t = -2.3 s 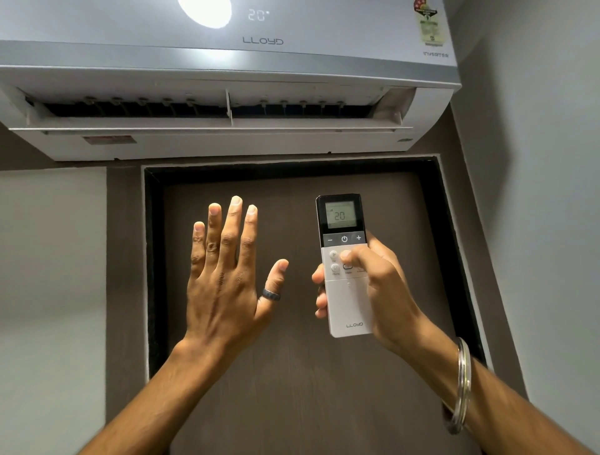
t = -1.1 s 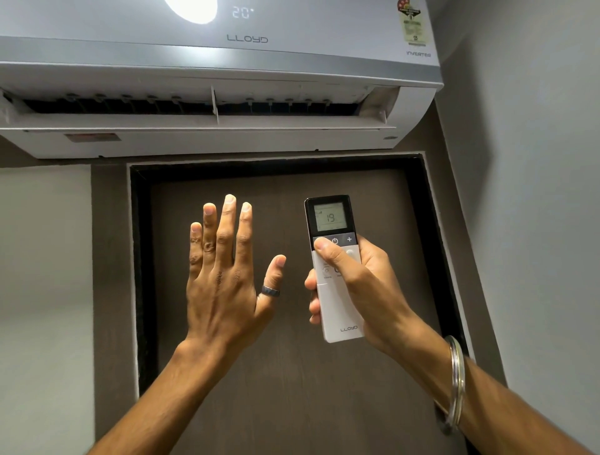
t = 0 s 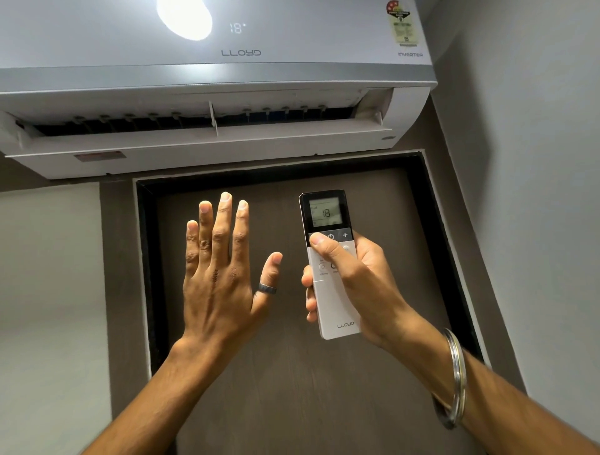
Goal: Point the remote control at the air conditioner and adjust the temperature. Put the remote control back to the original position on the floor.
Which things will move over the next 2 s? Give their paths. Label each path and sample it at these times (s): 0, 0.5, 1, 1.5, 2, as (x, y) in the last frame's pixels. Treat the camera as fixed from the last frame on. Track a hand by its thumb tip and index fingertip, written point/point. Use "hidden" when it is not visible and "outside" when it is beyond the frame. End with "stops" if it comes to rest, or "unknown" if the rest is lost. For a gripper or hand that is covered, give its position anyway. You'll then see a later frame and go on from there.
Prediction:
white air conditioner remote with black top: (335, 264) (337, 267) (337, 267) (335, 268) outside
left hand: (274, 252)/(235, 202) (277, 251)/(238, 201) (275, 253)/(236, 203) (278, 260)/(240, 210) outside/(331, 406)
right hand: (314, 236)/(315, 248) (316, 240)/(318, 248) (316, 240)/(320, 246) (313, 240)/(317, 249) outside

